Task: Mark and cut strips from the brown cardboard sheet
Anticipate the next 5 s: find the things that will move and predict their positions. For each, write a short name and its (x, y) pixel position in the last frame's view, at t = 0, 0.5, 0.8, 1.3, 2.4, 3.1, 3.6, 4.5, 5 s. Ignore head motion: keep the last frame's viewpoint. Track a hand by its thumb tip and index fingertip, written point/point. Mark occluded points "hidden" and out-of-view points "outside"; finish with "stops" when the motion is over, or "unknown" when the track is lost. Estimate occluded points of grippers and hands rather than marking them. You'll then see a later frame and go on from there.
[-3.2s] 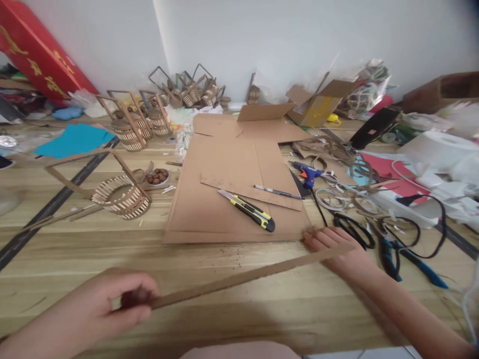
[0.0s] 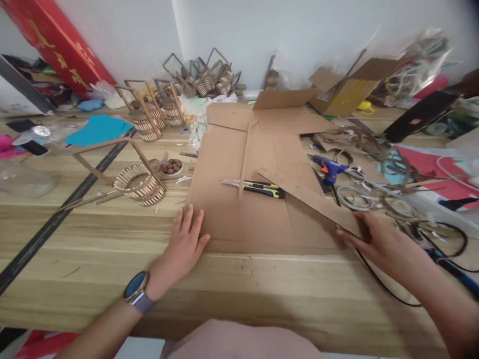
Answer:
wide cardboard strip: (311, 199) (242, 239) (240, 239) (241, 239) stops
left hand: (205, 231)/(201, 211) (190, 239)/(197, 231) (181, 242)/(193, 236) (176, 239)/(192, 237) (174, 240)/(194, 236) (173, 239)/(193, 236) (174, 241)/(193, 237) (173, 241)/(196, 237) (173, 240)/(197, 236)
right hand: (339, 229)/(348, 224) (258, 251)/(256, 228) (279, 243)/(270, 229) (294, 243)/(287, 230) (300, 245)/(289, 233) (300, 243)/(287, 233) (305, 244)/(289, 233) (304, 245)/(296, 233) (306, 245)/(297, 233)

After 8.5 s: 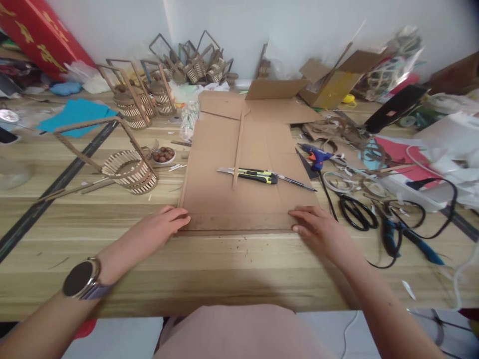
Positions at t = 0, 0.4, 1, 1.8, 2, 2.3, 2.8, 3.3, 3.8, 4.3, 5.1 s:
left hand: (165, 225)/(190, 224) (166, 224)/(191, 222) (173, 225)/(192, 222) (170, 225)/(192, 222) (175, 224)/(193, 222) (173, 225)/(193, 223) (181, 223)/(187, 228) (181, 226)/(188, 229) (182, 227)/(189, 228) (182, 228)/(190, 226) (190, 224)/(199, 225)

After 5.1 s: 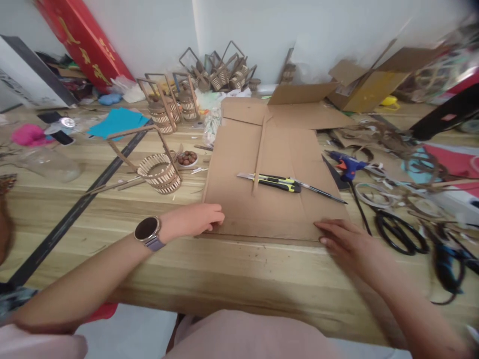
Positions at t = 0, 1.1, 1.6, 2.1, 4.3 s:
black and clear pen: (322, 193) (323, 191) (301, 212) (262, 251) hidden
left hand: (209, 226)/(218, 228) (235, 224)/(275, 232) (241, 223)/(270, 234) (254, 226)/(276, 231) (244, 215)/(276, 232)
right hand: (322, 235)/(313, 226) (330, 194)/(325, 194) unknown

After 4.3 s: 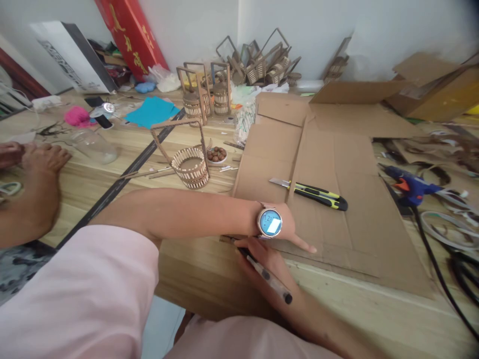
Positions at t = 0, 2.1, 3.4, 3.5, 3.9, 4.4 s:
wide cardboard strip: (301, 244) (292, 241) (288, 242) (288, 242) (290, 235) (305, 234)
black and clear pen: hidden outside outside (429, 311) (379, 279) (401, 289)
left hand: (277, 227)/(312, 252) (306, 237)/(318, 256) (312, 247)/(316, 257) (314, 246)/(318, 257) (282, 240)/(291, 234) (261, 234)/(267, 229)

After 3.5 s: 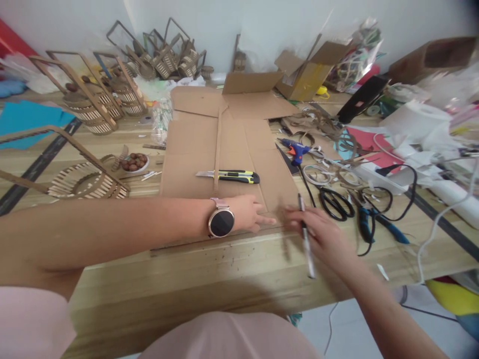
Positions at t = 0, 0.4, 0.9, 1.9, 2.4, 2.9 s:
wide cardboard strip: (222, 226) (222, 220) (231, 215) (250, 218) (251, 218) (255, 219)
black and clear pen: (306, 235) (285, 226) (298, 227) (323, 227) stops
left hand: (243, 221)/(245, 229) (214, 227)/(220, 219) (195, 231)/(200, 223) (215, 232)/(221, 230) (217, 234)/(218, 234) (263, 230)/(267, 225)
right hand: (295, 223)/(288, 222) (280, 219)/(276, 223) unknown

